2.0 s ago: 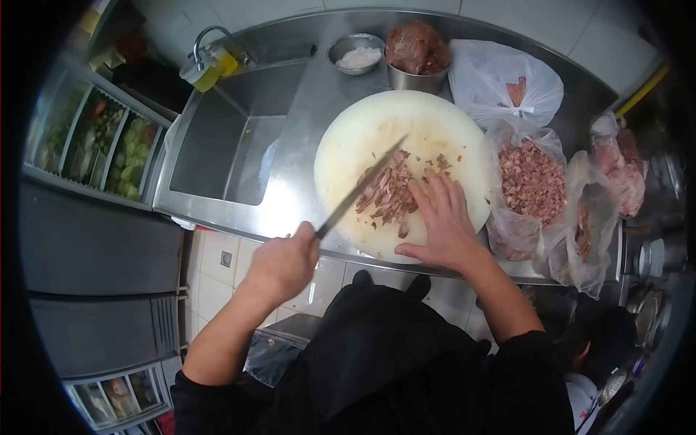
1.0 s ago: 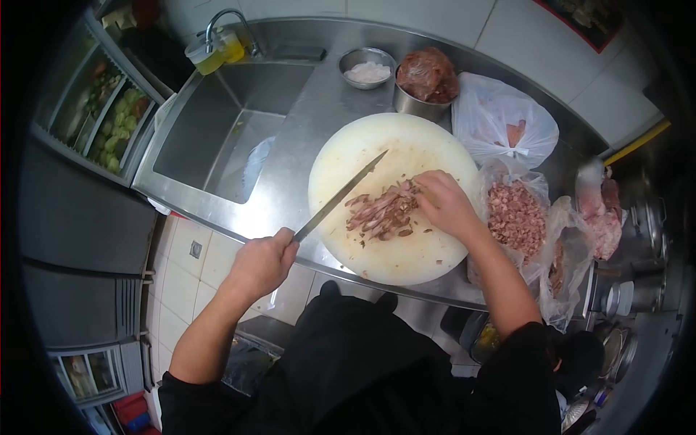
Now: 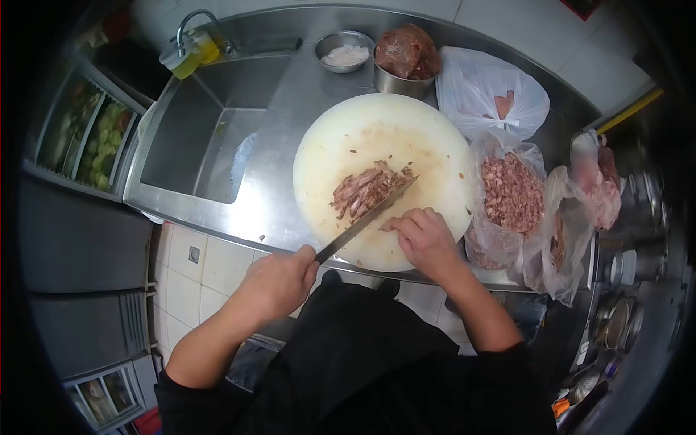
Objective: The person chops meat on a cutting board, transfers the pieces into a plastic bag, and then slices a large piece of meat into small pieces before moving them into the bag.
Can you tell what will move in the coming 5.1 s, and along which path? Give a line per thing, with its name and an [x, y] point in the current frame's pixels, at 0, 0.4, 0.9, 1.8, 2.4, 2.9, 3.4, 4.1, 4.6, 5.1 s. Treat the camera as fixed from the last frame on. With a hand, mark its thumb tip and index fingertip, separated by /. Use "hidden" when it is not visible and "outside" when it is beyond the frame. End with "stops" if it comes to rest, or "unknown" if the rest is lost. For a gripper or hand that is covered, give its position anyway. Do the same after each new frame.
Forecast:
large knife with yellow handle: [357, 227] [369, 233] [311, 189] [310, 177] [315, 165] [309, 175] [333, 180] [330, 198] [320, 205] [319, 215]
pile of cut meat pieces: [369, 190] [369, 192] [361, 197] [357, 198] [358, 184] [358, 186] [354, 193] [355, 192] stops
left hand: [314, 267]/[303, 266] [327, 267]/[316, 264] [278, 234]/[271, 231] [276, 221]/[269, 219] [265, 192]/[266, 186] [267, 203]/[260, 198] [288, 211]/[285, 207] [285, 231]/[280, 225] [273, 234]/[265, 228] [278, 240]/[272, 234]
right hand: [401, 233]/[396, 229] [399, 229]/[397, 225] [371, 233]/[372, 158] [338, 215]/[344, 199] [319, 189]/[382, 171] [352, 186]/[366, 172] [358, 182]/[361, 177] [362, 191]/[362, 182] [368, 194]/[372, 188] [372, 196]/[374, 191]

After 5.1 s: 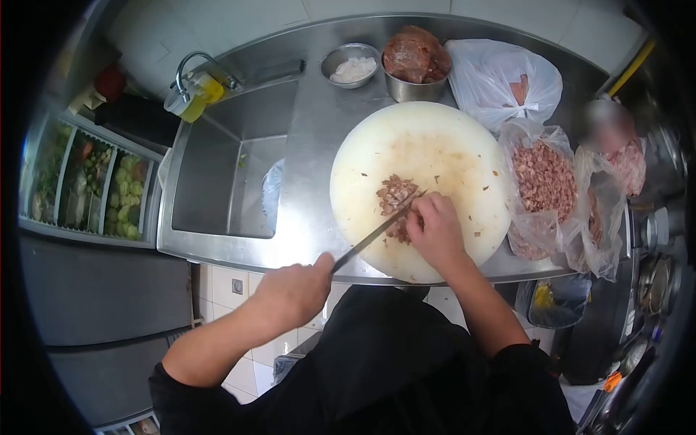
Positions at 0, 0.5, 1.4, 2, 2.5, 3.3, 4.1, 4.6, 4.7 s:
large knife with yellow handle: [367, 241] [376, 245] [390, 246] [407, 238] [419, 235] [388, 215] [403, 221] [535, 175] [529, 167]
pile of cut meat pieces: [398, 206] [401, 206] [402, 207] [405, 208] [409, 213] [410, 214] [414, 176] [538, 173] [542, 173]
left hand: [330, 273]/[323, 267] [339, 281]/[329, 276] [353, 282]/[342, 277] [373, 272]/[362, 267] [383, 273]/[370, 269] [344, 250]/[332, 245] [397, 261]/[388, 264] [519, 212]/[505, 209] [512, 205]/[498, 205]
right hand: [414, 212]/[415, 206] [415, 223]/[418, 213] [423, 236]/[424, 227] [422, 240]/[427, 228] [436, 244]/[439, 239] [436, 260]/[474, 206] [404, 173]/[411, 162] [564, 152]/[560, 149] [572, 155]/[568, 153]

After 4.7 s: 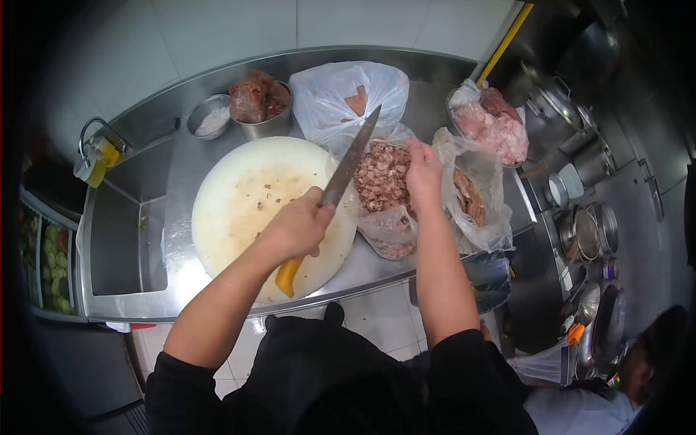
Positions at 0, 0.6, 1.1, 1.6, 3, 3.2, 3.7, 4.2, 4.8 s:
large knife with yellow handle: [345, 170] [212, 218] [221, 235] [203, 256] [242, 215] [241, 211] [240, 209] [241, 208] [173, 223]
long piece of cooked meat: [469, 197] [469, 197] [469, 197] [469, 197] [467, 197] [468, 200] [487, 194] [494, 199] [237, 211]
left hand: [332, 209]/[324, 213] [194, 257]/[192, 271] [199, 257]/[196, 271] [180, 278]/[178, 290] [234, 254]/[226, 259] [232, 250]/[226, 256] [231, 251]/[224, 254] [232, 250]/[226, 253] [167, 262]/[169, 269]
right hand: [411, 144]/[408, 145] [324, 189]/[327, 181] [238, 225]/[254, 203] [266, 241]/[278, 221] [466, 206]/[474, 201] [467, 204]/[472, 202] [494, 189]/[489, 191] [505, 199]/[499, 202] [274, 214]/[255, 182]

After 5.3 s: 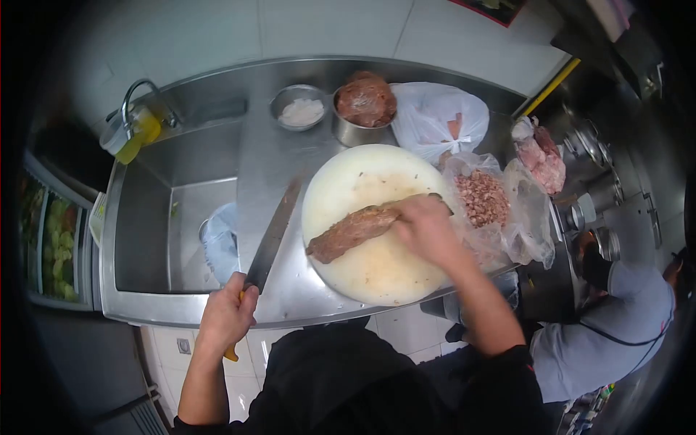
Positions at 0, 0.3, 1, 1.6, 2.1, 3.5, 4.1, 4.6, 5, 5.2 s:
large knife with yellow handle: [269, 246] [294, 239] [344, 230] [396, 289] [389, 309] [403, 281] [380, 280] [379, 280] [356, 260] [306, 248]
left hand: [253, 291]/[247, 294] [272, 295]/[266, 297] [315, 282]/[306, 282] [367, 323]/[360, 321] [346, 349]/[345, 345] [382, 328]/[368, 331] [361, 326]/[349, 327] [360, 324]/[346, 325] [340, 317]/[327, 320] [300, 308]/[289, 313]
right hand: [398, 229]/[398, 209] [390, 228]/[392, 198] [448, 262]/[455, 240] [457, 255]/[460, 249] [423, 251]/[425, 243] [459, 246]/[455, 236] [450, 248]/[450, 243] [534, 215]/[538, 207] [474, 230]/[475, 210] [392, 214]/[388, 201]

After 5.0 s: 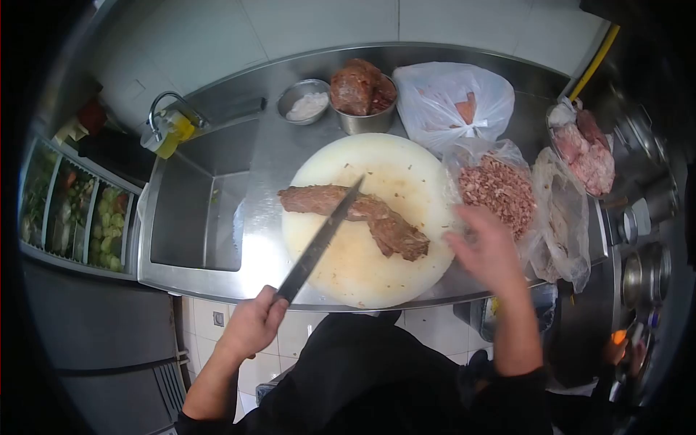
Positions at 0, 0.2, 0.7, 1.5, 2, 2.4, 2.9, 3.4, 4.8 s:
large knife with yellow handle: [313, 253] [268, 236] [285, 247] [312, 240] [277, 222] [260, 215] [280, 227] [275, 235] [324, 209]
long piece of cooked meat: [360, 209] [349, 203] [355, 204] [351, 207] [363, 205] [346, 202] [368, 224] stops
left hand: [284, 305]/[275, 305] [253, 289]/[247, 292] [267, 289]/[262, 289] [289, 272]/[298, 279] [259, 266]/[263, 271] [247, 245]/[248, 253] [251, 264]/[248, 260] [229, 270]/[230, 262] [288, 238]/[284, 236]
right hand: [452, 234]/[459, 209] [354, 208]/[356, 194] [350, 190]/[347, 190] [348, 186]/[350, 183] [560, 192]/[566, 177] [356, 216]/[336, 189] [329, 225]/[331, 210] stops

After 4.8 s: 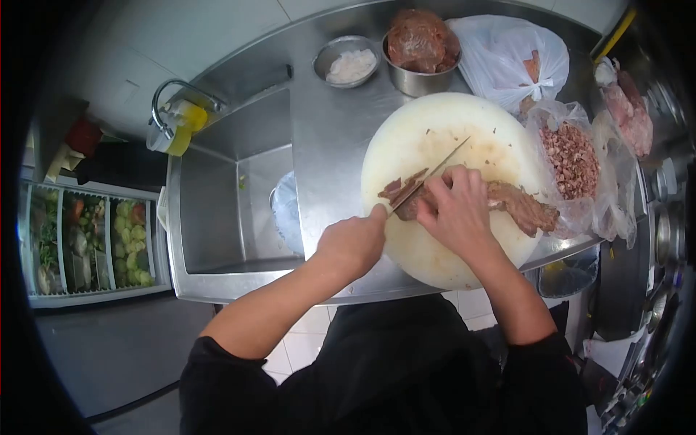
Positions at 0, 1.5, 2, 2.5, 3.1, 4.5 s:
large knife with yellow handle: [416, 186] [425, 192] [430, 191] [438, 193] [435, 206] [443, 211]
long piece of cooked meat: [476, 198] [481, 202] [486, 202] [487, 203] [493, 206] [498, 210]
left hand: [378, 227]/[369, 224] [384, 228]/[376, 222] [391, 225]/[382, 220] [399, 225]/[389, 220] [389, 246]/[384, 240] [395, 255]/[389, 249]
right hand: [426, 203]/[431, 186] [445, 204]/[449, 187] [446, 206]/[454, 188] [452, 208]/[457, 192] [458, 207]/[464, 195] [474, 217]/[472, 203]

